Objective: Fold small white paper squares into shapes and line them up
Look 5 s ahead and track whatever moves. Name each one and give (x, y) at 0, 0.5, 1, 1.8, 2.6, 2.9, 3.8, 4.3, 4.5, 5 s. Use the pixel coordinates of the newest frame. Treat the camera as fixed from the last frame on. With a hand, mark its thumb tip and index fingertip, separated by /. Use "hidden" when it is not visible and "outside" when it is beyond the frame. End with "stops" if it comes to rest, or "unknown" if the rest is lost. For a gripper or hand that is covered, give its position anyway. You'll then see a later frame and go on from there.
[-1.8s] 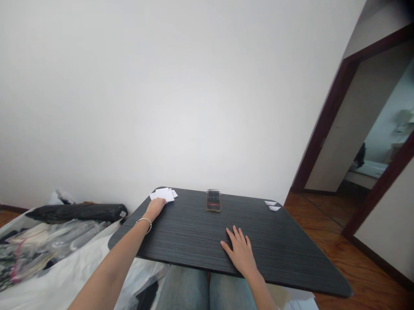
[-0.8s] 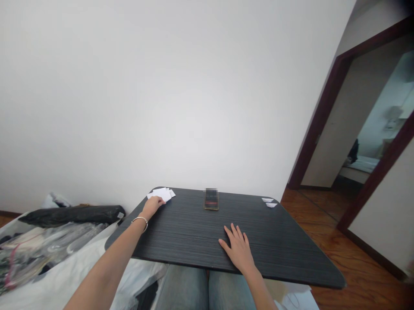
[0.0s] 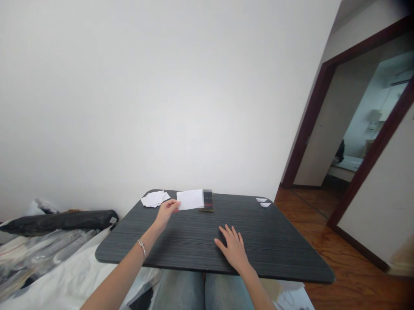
white paper sheet: (190, 200) (210, 204) (210, 209) (207, 213) (210, 224) (204, 212) (209, 210) stops
left hand: (180, 203)/(181, 206) (201, 205)/(201, 209) (200, 208)/(199, 213) (198, 206)/(201, 210) (209, 218)/(208, 221) (201, 209)/(200, 213) (206, 216)/(207, 213) (205, 213)/(201, 215) (206, 213)/(203, 206) (205, 213)/(206, 207)
right hand: (218, 238)/(220, 227) (216, 205)/(214, 204) (215, 209)/(214, 211) (214, 211)/(214, 217) (217, 210)/(215, 214) (220, 209)/(217, 206) (214, 215)/(212, 212) (214, 213)/(215, 214) (214, 213)/(216, 215) (215, 213)/(216, 210)

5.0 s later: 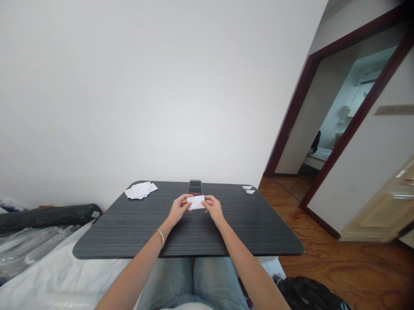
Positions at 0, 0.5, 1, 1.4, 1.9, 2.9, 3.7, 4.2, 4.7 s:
left hand: (192, 203)/(193, 197) (194, 204)/(196, 198) (194, 204)/(195, 199) (194, 205)/(195, 199) (195, 206)/(195, 201) (193, 201)/(194, 201) (194, 204)/(194, 208) (190, 200)/(191, 203) (189, 199)/(189, 202)
right hand: (202, 202)/(203, 199) (202, 201)/(203, 206) (205, 199)/(203, 203) (204, 199)/(202, 198) (204, 200)/(202, 202) (203, 201)/(202, 205) (200, 204)/(200, 208) stops

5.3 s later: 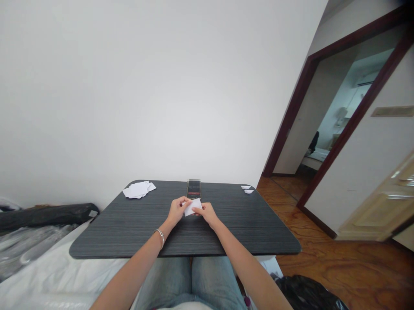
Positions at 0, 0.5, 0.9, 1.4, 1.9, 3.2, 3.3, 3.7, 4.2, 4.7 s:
right hand: (192, 209)/(192, 211) (193, 208)/(193, 209) (196, 204)/(194, 210) (193, 206)/(193, 208) (202, 199)/(202, 203) (198, 206)/(198, 203) (197, 206)/(197, 202) (196, 204)/(196, 202) (201, 200)/(204, 210) (199, 202)/(199, 206)

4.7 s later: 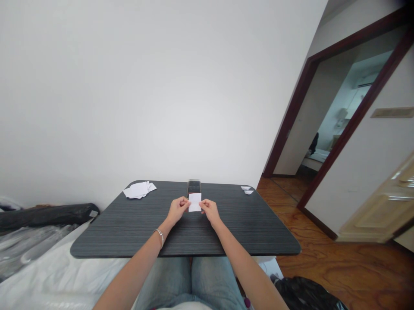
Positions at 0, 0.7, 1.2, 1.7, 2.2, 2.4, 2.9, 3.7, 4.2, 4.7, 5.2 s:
white paper sheet: (195, 202) (195, 205) (188, 209) (184, 204) (189, 208) (190, 210) (190, 211) (192, 215) (187, 207) (188, 208) (194, 200)
left hand: (191, 202)/(189, 205) (194, 206)/(193, 207) (191, 203)/(190, 206) (185, 197)/(184, 202) (191, 203)/(191, 206) (194, 207)/(193, 209) (191, 202)/(191, 206) (193, 204)/(192, 207) (185, 197)/(185, 200) (187, 198)/(187, 202) (191, 201)/(191, 203)

